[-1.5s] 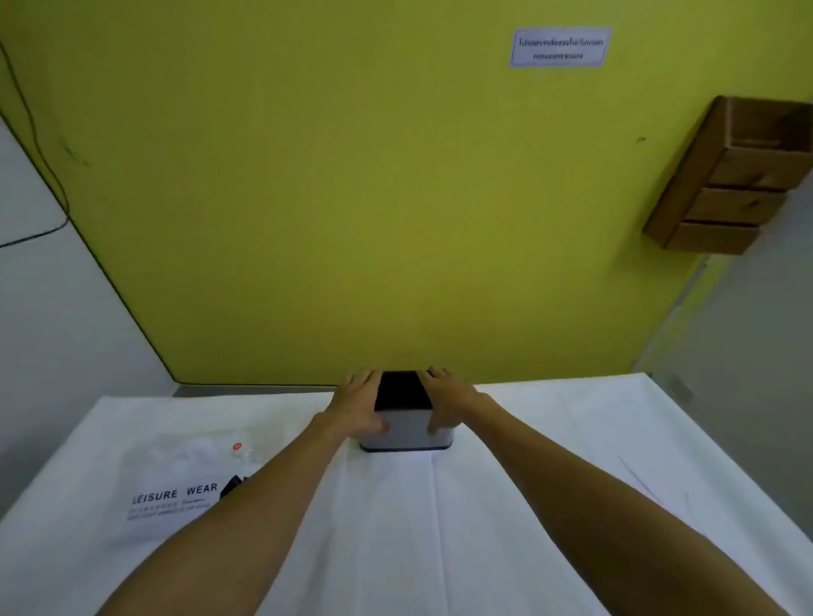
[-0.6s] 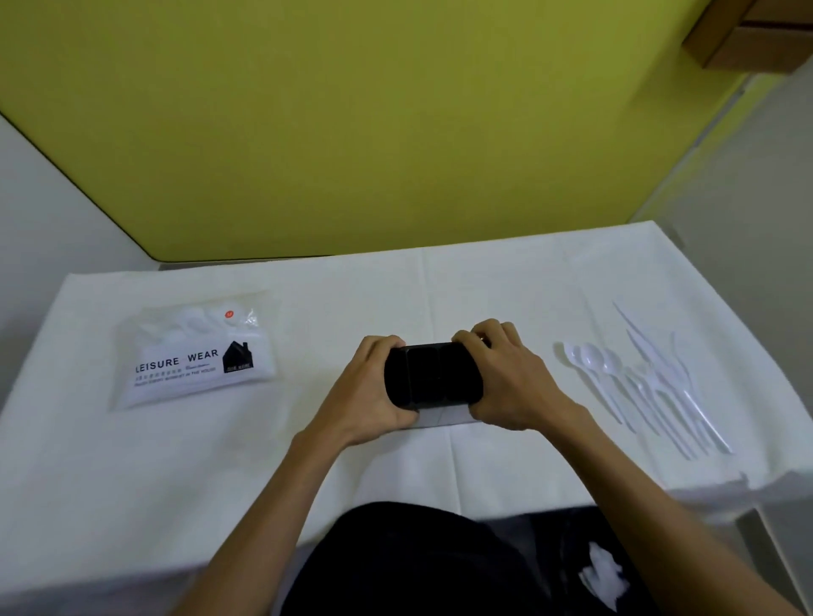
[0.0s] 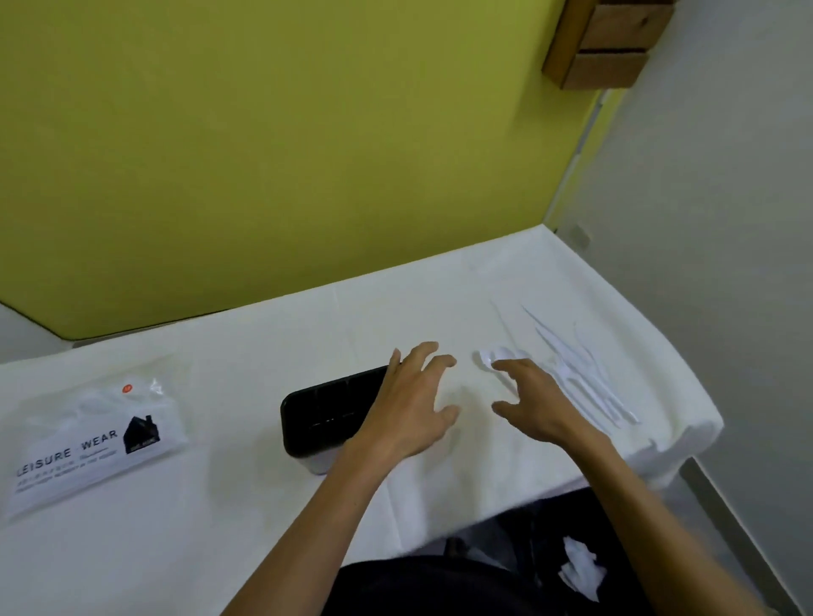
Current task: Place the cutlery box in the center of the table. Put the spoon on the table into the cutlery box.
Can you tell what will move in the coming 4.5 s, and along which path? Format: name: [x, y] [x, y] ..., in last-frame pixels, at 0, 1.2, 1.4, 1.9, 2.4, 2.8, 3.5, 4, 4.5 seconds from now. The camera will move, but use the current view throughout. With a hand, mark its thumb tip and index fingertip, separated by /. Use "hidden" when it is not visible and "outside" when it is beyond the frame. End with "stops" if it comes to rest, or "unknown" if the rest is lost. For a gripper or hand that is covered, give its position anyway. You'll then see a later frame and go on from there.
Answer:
white plastic spoons: [506, 363] [493, 407] [504, 401] [518, 405] [507, 369] [361, 370] [307, 392] [306, 401] [306, 401]
left hand: [457, 403]/[453, 356] [473, 365]/[480, 381] [499, 360]/[496, 378] [503, 353]/[502, 370] [496, 321]/[502, 325] [303, 262]/[327, 304] [301, 366]/[316, 377] [525, 365]/[533, 371] [539, 391]/[545, 405]
right hand: [496, 405]/[496, 363] [536, 403]/[538, 403] [534, 409]/[533, 417] [555, 400]/[557, 408] [529, 373]/[528, 380] [398, 374]/[387, 347] [372, 395]/[365, 367] [566, 415]/[564, 397] [598, 420]/[597, 429]

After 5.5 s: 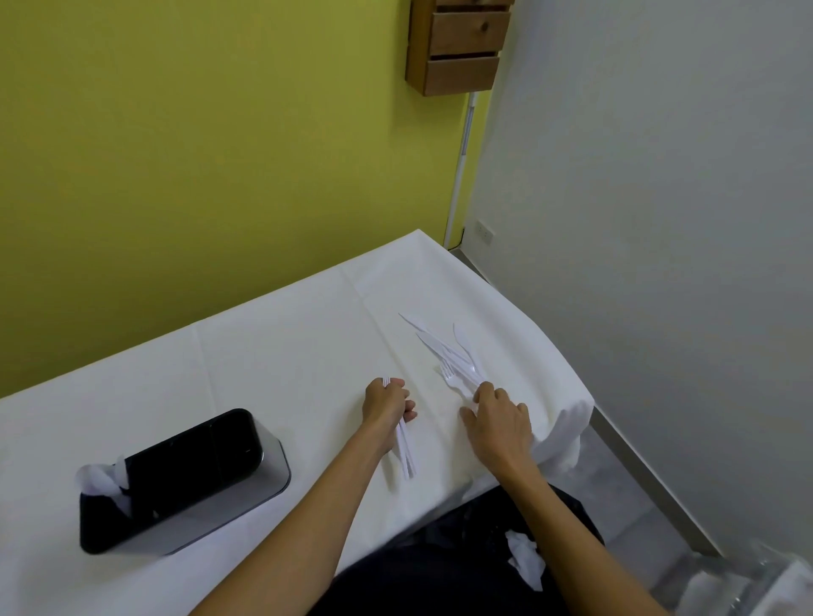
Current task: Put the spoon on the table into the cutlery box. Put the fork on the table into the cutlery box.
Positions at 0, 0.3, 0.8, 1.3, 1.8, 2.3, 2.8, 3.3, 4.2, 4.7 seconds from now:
white plastic forks: [401, 438] [404, 437] [397, 403] [388, 407] [357, 388] [123, 415] [131, 432] [138, 446] [158, 467] [158, 467]
white plastic knives: [447, 352] [447, 352] [447, 352] [447, 352] [447, 352] [447, 352] [447, 352] [447, 352] [447, 352] [438, 381]
left hand: [392, 394]/[401, 388] [409, 381]/[412, 392] [389, 359]/[390, 374] [363, 372]/[372, 369] [348, 335]/[363, 337] [93, 335]/[98, 399] [29, 398]/[55, 459] [97, 416]/[127, 413] [343, 373]/[357, 378] [398, 384]/[403, 407]
right hand: [470, 403]/[479, 404] [468, 409]/[476, 413] [426, 403]/[427, 409] [439, 411]/[449, 381] [424, 392]/[417, 362] [234, 427]/[223, 391] [220, 445]/[215, 404] [220, 448]/[215, 408] [423, 401]/[434, 382] [446, 425]/[457, 432]

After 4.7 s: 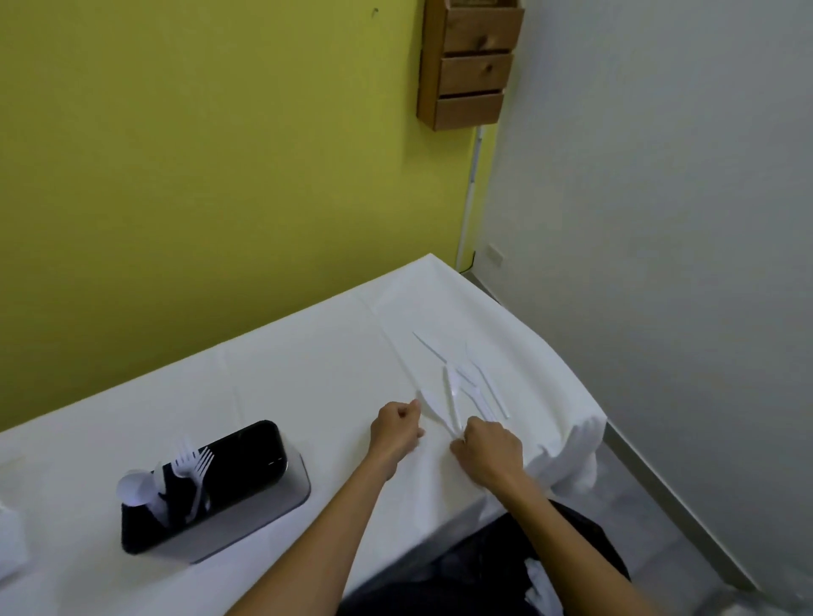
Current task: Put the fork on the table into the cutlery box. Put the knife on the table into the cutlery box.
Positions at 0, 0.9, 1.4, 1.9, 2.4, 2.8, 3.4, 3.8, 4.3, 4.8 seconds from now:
white plastic knives: [452, 396] [416, 428] [420, 424] [368, 430] [392, 408] [401, 392] [216, 381] [175, 420] [213, 434] [219, 456]
left hand: [414, 398]/[419, 421] [397, 388]/[402, 388] [428, 396]/[425, 405] [378, 377]/[375, 392] [388, 372]/[391, 374] [410, 343]/[407, 371] [194, 322]/[206, 355] [135, 369]/[165, 403] [212, 404]/[208, 398] [129, 379]/[135, 373]
right hand: [461, 438]/[472, 446] [488, 421]/[501, 417] [438, 439]/[444, 446] [430, 405]/[440, 404] [498, 396]/[511, 385] [438, 412]/[434, 418] [299, 411]/[279, 389] [270, 446]/[250, 411] [277, 453]/[251, 413] [246, 412]/[229, 386]

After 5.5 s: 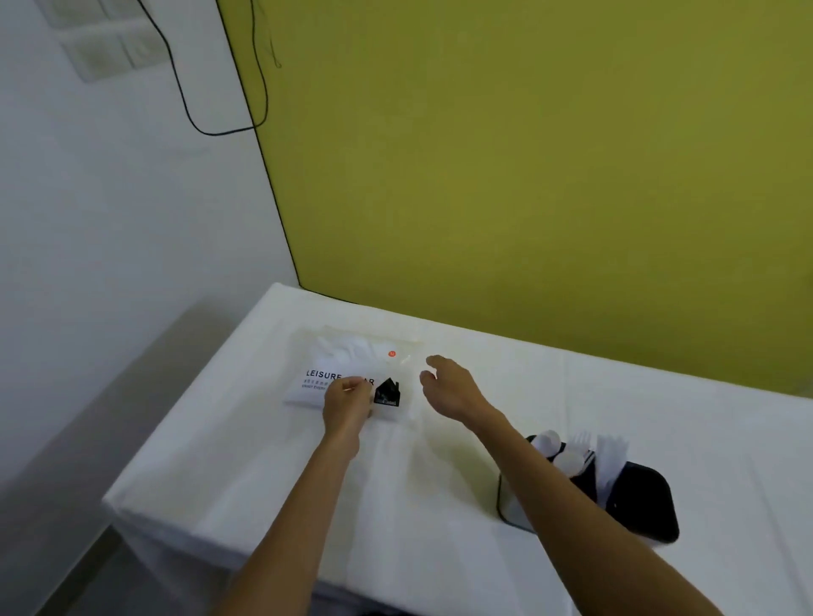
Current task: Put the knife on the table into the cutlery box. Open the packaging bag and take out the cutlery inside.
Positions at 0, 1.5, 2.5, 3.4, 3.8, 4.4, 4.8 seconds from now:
clear Leisure Wear packaging bag: [353, 373] [717, 371] [775, 528] outside [800, 532] [810, 521] outside
left hand: [365, 388]/[367, 382] [668, 381]/[668, 366] [748, 500]/[744, 463] outside outside outside outside
right hand: [430, 375]/[429, 366] [763, 448]/[755, 432] outside outside outside outside outside

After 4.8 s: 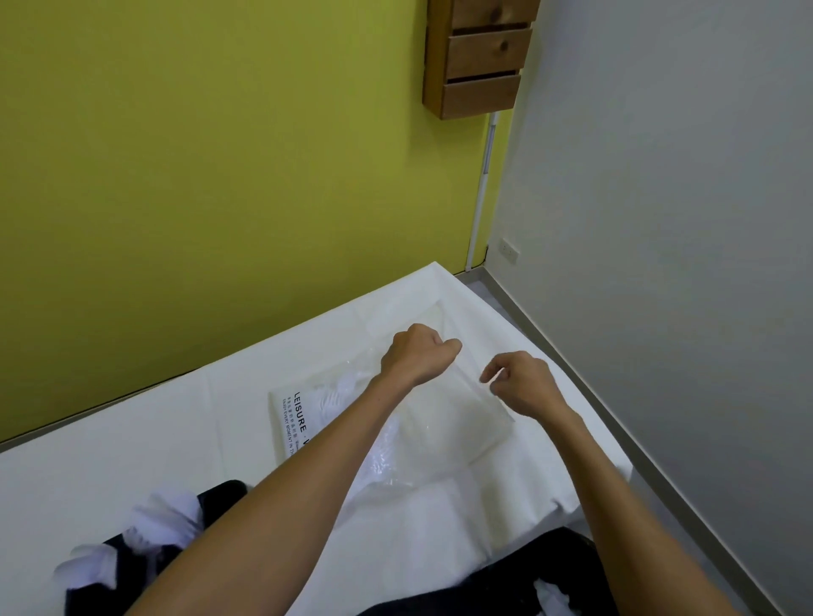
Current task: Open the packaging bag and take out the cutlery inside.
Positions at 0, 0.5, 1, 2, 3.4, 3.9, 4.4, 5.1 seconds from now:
clear Leisure Wear packaging bag: [391, 413] [378, 418] [377, 420] [395, 414] [379, 421] [364, 411] [381, 414] [369, 412]
large bunch of white plastic cutlery: [356, 429] [356, 429] [356, 429] [358, 429] [359, 428] [386, 414] [428, 405] [464, 368]
left hand: [448, 346]/[430, 353] [436, 331]/[428, 346] [315, 410]/[280, 411] [343, 377]/[347, 387] [348, 410]/[326, 395] [317, 411]/[291, 389] [318, 419]/[287, 401] [298, 416]/[273, 406]
right hand: [502, 388]/[483, 386] [439, 405]/[439, 404] [408, 437]/[410, 442] [398, 431]/[386, 394] [361, 407]/[361, 403] [389, 382]/[391, 383] [424, 385]/[429, 382] [455, 363]/[475, 354]

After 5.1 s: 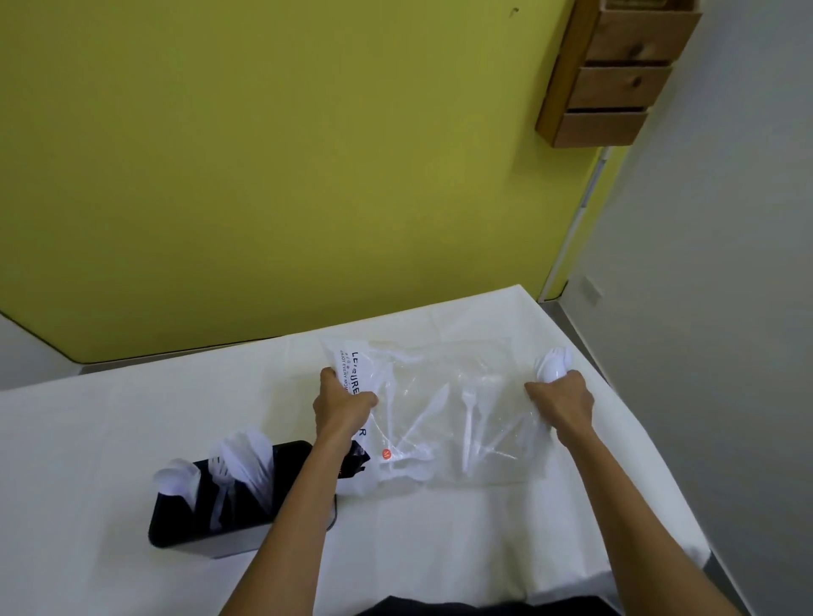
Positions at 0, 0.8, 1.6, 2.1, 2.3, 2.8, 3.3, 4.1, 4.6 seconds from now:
clear Leisure Wear packaging bag: [434, 414] [400, 381] [416, 398] [417, 403] [410, 400] [413, 408] [402, 396] [380, 377] [351, 356]
large bunch of white plastic cutlery: [549, 394] [551, 436] stops
small bunch of white plastic cutlery: [438, 429] [408, 425] [417, 436] [414, 426] [414, 410] [432, 395] [459, 401] [508, 463] [508, 463]
left hand: [369, 400]/[349, 384] [359, 359]/[345, 342] [374, 378]/[360, 363] [379, 388]/[371, 369] [369, 388]/[360, 369] [382, 400]/[368, 387] [348, 385]/[339, 367] [330, 361]/[321, 341] [303, 340]/[293, 315]
right hand: [529, 389]/[550, 386] [490, 396]/[495, 409] [446, 417]/[450, 436] [425, 406]/[433, 416] [437, 395]/[436, 400] [443, 348]/[428, 362] [477, 356]/[473, 364] [498, 377]/[513, 370] [463, 352]/[452, 345]

